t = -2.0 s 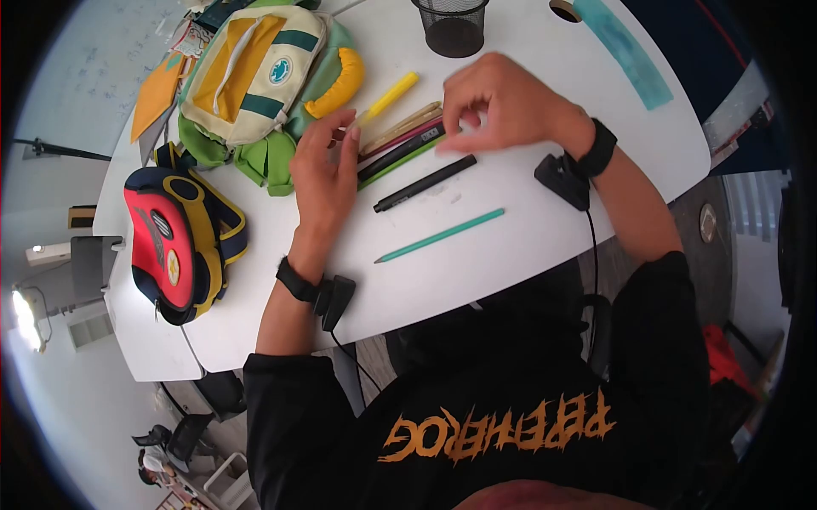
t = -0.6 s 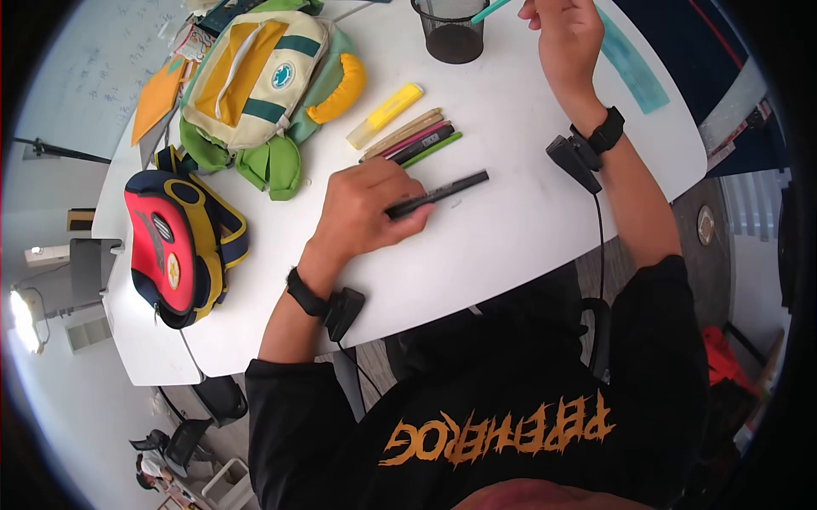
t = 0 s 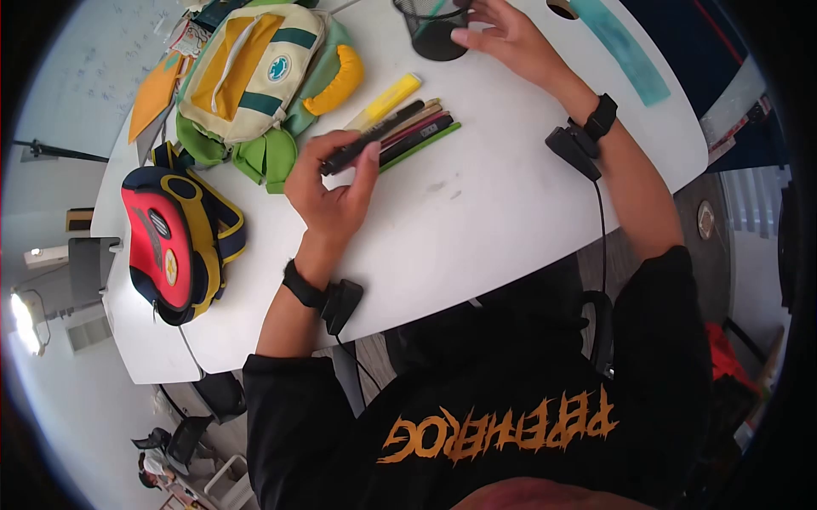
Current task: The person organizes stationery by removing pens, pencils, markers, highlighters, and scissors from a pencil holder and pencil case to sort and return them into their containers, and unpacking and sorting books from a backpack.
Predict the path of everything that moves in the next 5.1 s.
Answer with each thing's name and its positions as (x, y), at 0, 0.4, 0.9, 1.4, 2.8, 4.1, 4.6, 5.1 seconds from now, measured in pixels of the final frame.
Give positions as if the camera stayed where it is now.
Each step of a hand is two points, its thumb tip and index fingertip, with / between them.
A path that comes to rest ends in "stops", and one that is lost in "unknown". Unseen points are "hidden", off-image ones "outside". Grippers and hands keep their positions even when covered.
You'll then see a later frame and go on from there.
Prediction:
black mesh pencil holder: (435, 23) (386, 59) stops
black marker: (373, 136) (319, 113) (319, 104) (362, 54) stops
black marker: (411, 140) (411, 140) (411, 140) (405, 156) (361, 66) (397, 52) stops
green pencil: (412, 150) (412, 150) (412, 150) (412, 150) (416, 175) (447, 11) (424, 13) (406, 24)
left hand: (372, 145)/(351, 136) (313, 143)/(283, 130) (311, 123)/(275, 114) (357, 113)/(338, 87) (343, 59)/(318, 46) (364, 167)/(359, 158) (361, 162)/(359, 157) (374, 163)/(371, 159)
right hand: (459, 29)/outside (440, 91)/(419, 39) (448, 112)/(455, 96) (461, 144)/(454, 128) (462, 139)/(454, 130) outside outside (467, 120)/(471, 105)

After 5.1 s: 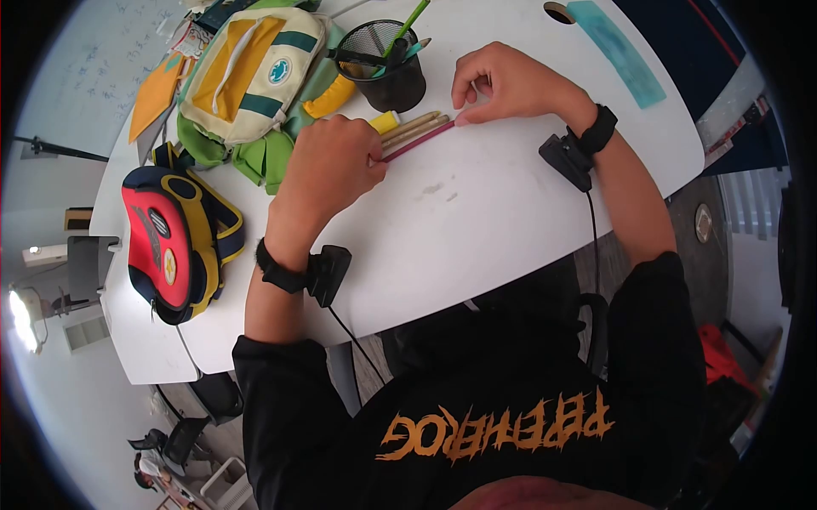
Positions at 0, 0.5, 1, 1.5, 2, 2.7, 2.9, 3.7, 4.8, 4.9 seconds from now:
magenta pencil: (412, 144) (418, 131) outside outside outside outside outside outside outside outside
left hand: (372, 165)/(370, 161) (383, 134)/(370, 138) (363, 129)/(358, 128) (379, 151)/(372, 149) (382, 150)/(374, 150) (383, 154)/(374, 152) stops
right hand: (464, 123)/(468, 109) (472, 118)/(472, 110) outside outside outside (498, 5)/outside outside (488, 11)/(482, 5) stops

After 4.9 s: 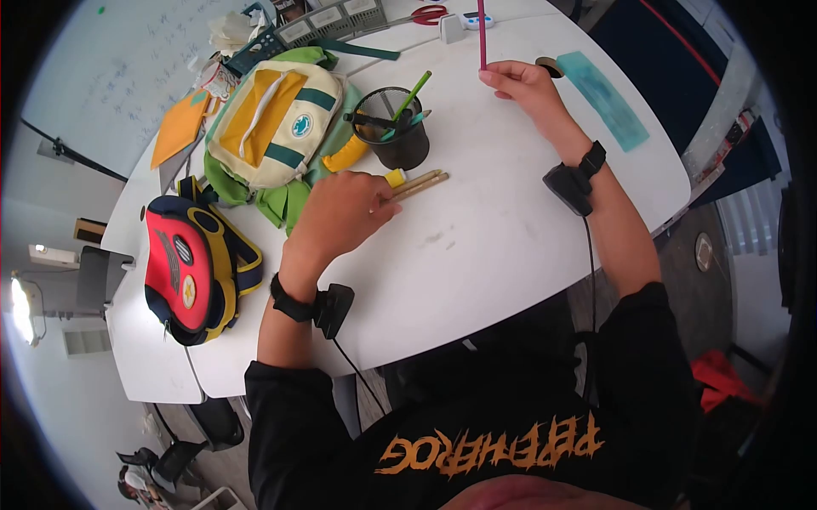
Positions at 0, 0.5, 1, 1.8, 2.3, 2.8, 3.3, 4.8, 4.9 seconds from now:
magenta pencil: (481, 25) (486, 15) (482, 18) (438, 78) (430, 85) (442, 84) (418, 96) stops
tan wooden pen: (411, 182) (411, 182) (411, 182) (408, 193) (407, 193) (414, 192) (402, 166) (383, 128) (383, 128)
tan wooden pen: (417, 189) (417, 189) (417, 189) (417, 189) (417, 189) (415, 197) (444, 265) (425, 153) (424, 147)
left hand: (394, 209)/(386, 202) (394, 207)/(385, 201) (393, 207)/(384, 202) (384, 213)/(377, 202) (384, 218)/(380, 205) (385, 209)/(383, 198) (375, 173)/(375, 167) (357, 137)/(336, 115) (374, 149)/(359, 126)
right hand: (483, 76)/(480, 71) (483, 69)/(481, 66) (481, 75)/(478, 70) (487, 68)/(483, 63) (465, 80)/(454, 66) (468, 80)/(454, 65) (453, 107)/(461, 109) (429, 163)/(432, 157) (429, 160)/(430, 154)

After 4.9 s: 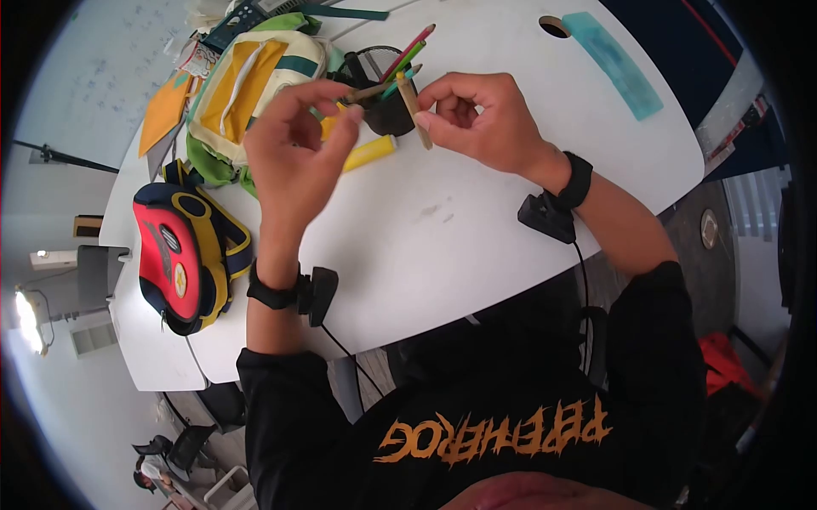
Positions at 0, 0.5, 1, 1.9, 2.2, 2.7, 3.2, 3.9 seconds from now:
tan wooden pen: (415, 111) (306, 87) (348, 87) stops
yellow highlighter: (364, 154) (364, 154) (364, 154) (418, 115) (420, 107) outside outside outside
left hand: (356, 116)/(338, 91) (303, 92)/(290, 81) (336, 106)/(325, 99) (416, 173)/(395, 156) (421, 165)/(390, 141) (433, 203)/(413, 172) (436, 213)/(424, 183) (430, 207)/(420, 177)
right hand: (421, 126)/(422, 119) (423, 117)/(411, 97) (416, 116)/(419, 111) (434, 125)/(430, 132) (425, 160)/(419, 157) (486, 24)/(476, 25) (513, 11)/(507, 9) (505, 13)/(497, 10)

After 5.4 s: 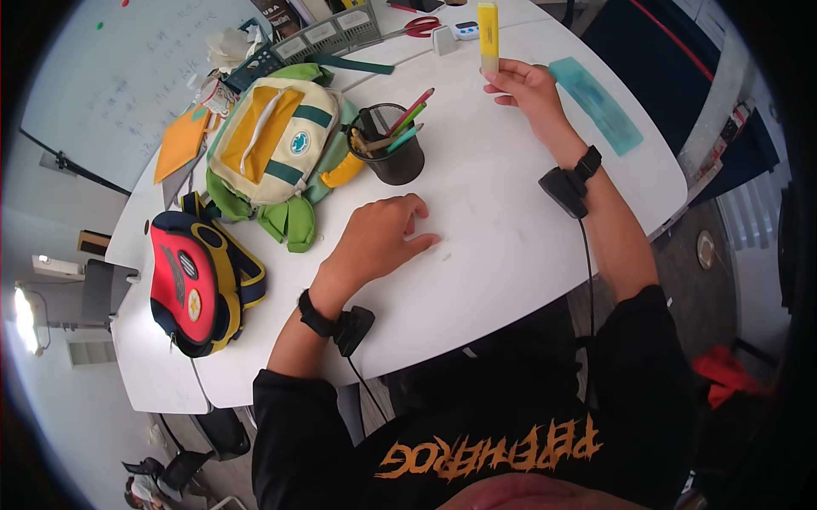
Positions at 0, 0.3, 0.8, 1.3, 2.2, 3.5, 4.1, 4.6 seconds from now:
black mesh pencil holder: (388, 145) (388, 145) (388, 145) (388, 145) (388, 145) (388, 145) (411, 140) (422, 134)
yellow highlighter: (489, 38) (486, 32) (492, 32) (484, 43) (481, 50) (401, 120) (420, 123) (420, 123)
left hand: (432, 240)/(419, 220) (430, 238)/(416, 216) (432, 238)/(419, 217) (431, 238)/(418, 218) (431, 240)/(418, 220) (394, 211)/(380, 196) (399, 197)/(380, 163) (411, 213)/(401, 158)
right hand: (488, 71)/(487, 65) (488, 69)/(486, 60) (492, 67)/(492, 58) (484, 78)/(480, 67) (481, 83)/(476, 84) (453, 115)/(426, 94) (446, 137)/(423, 94) (436, 156)/(439, 82)

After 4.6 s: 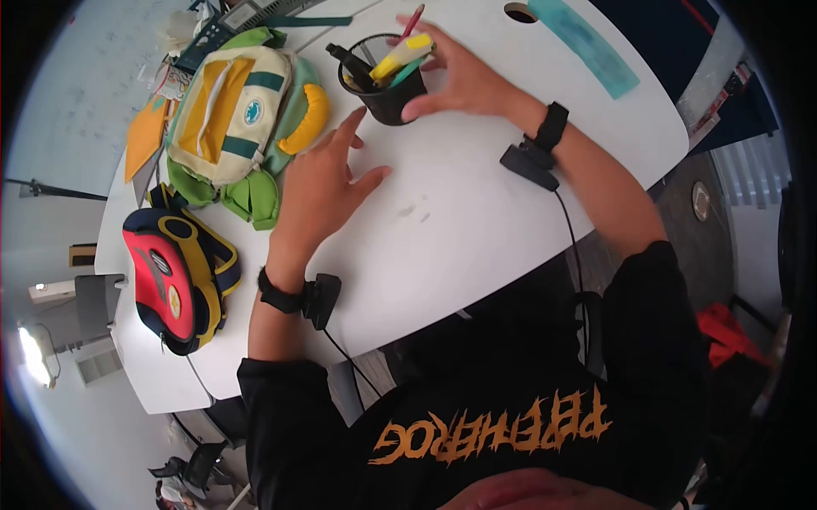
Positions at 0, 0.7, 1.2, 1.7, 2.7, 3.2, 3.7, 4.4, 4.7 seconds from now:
black mesh pencil holder: (387, 83) (470, 14) (431, 40) (380, 102) (409, 48) (403, 51) stops
black marker: hidden hidden hidden hidden (404, 146) (404, 146) (404, 146) (394, 161) (395, 160)
yellow highlighter: (401, 57) (401, 57) (401, 57) (366, 152) (355, 170) (340, 168) (344, 171) (350, 2) (388, 47)
left hand: (379, 172)/(361, 111) (376, 177)/(361, 124) (378, 151)/(351, 109) (389, 157)/(359, 122) (360, 185)/(360, 144) (351, 196)/(342, 150) (344, 185)/(342, 160) (357, 13)/outside (387, 44)/(374, 14)
right hand: (401, 105)/(398, 22) (479, 27)/outside (464, 50)/(417, 19) (423, 84)/(362, 91) (413, 76)/(419, 21) (423, 81)/(430, 42) (415, 182)/(399, 156) (408, 182)/(393, 162) (417, 176)/(403, 166)

